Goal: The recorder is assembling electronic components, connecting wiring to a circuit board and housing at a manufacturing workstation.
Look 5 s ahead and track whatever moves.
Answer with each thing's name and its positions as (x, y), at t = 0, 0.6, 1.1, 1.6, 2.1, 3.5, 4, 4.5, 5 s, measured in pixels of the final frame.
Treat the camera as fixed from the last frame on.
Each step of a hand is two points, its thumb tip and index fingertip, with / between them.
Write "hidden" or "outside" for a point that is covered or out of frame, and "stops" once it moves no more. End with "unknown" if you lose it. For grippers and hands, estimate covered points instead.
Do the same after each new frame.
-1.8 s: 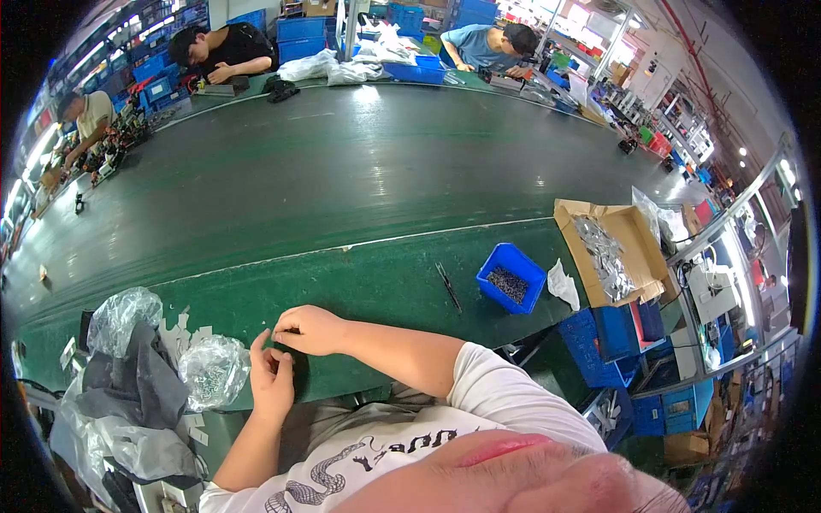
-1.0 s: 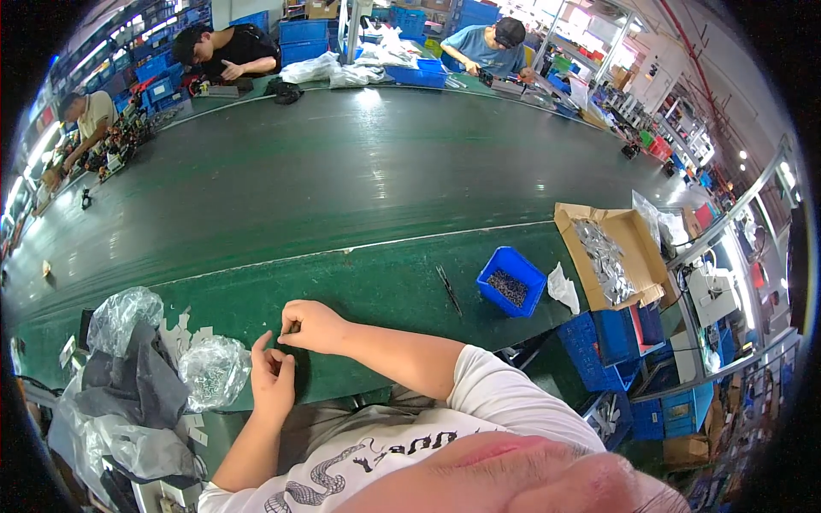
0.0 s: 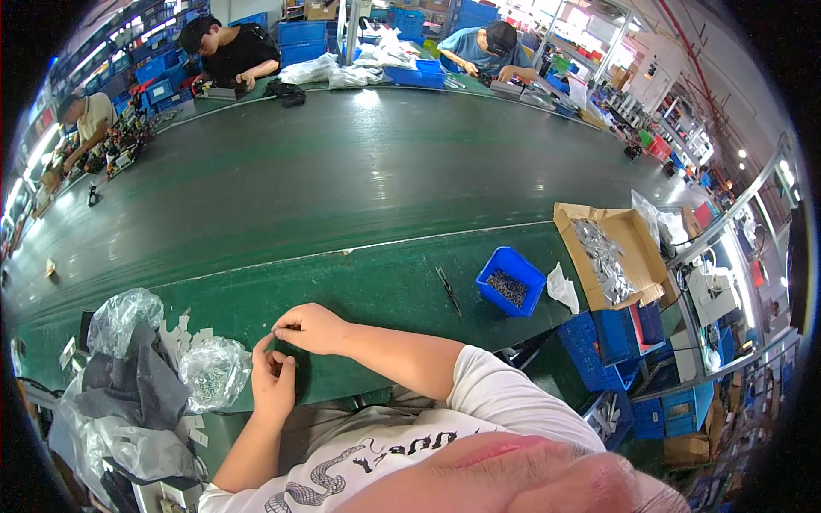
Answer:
small metal screw: (273, 332) (278, 339) (273, 332) (277, 346) (284, 348) (278, 346) (281, 341) stops
left hand: (289, 360)/(273, 335) (289, 361)/(271, 335) (289, 359)/(271, 333) (271, 346)/(271, 346) (281, 351)/(276, 345) (273, 350)/(263, 342) (284, 352)/(270, 342) stops
right hand: (280, 335)/(277, 331) (280, 346)/(287, 340) (278, 334)/(277, 332) (286, 349)/(287, 344) (297, 358)/(296, 353) (286, 350)/(286, 344) (287, 344)/(289, 339) (289, 342)/(291, 338) unknown

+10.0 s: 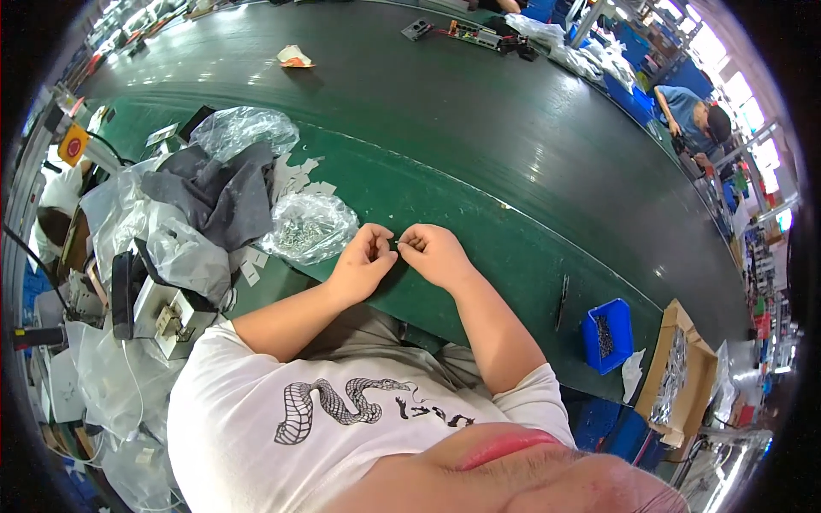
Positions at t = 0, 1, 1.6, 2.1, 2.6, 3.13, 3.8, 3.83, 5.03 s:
small metal screw: (398, 242) (396, 244) (396, 244) (396, 243) (397, 242) (397, 241) (376, 223) (382, 224) (399, 224)
open metal housing with circuit board and wired panel: (452, 3) (452, 3) (452, 3) (452, 3) (452, 3) (452, 3) (318, 47) (328, 51) (427, 61)
right hand: (401, 249)/(405, 246) (401, 249)/(404, 247) (400, 251)/(404, 248) (402, 249)/(404, 247) (402, 248)/(404, 246) (401, 248)/(404, 247) (394, 231)/(395, 230) (395, 231)/(396, 231) (401, 228)/(403, 228)

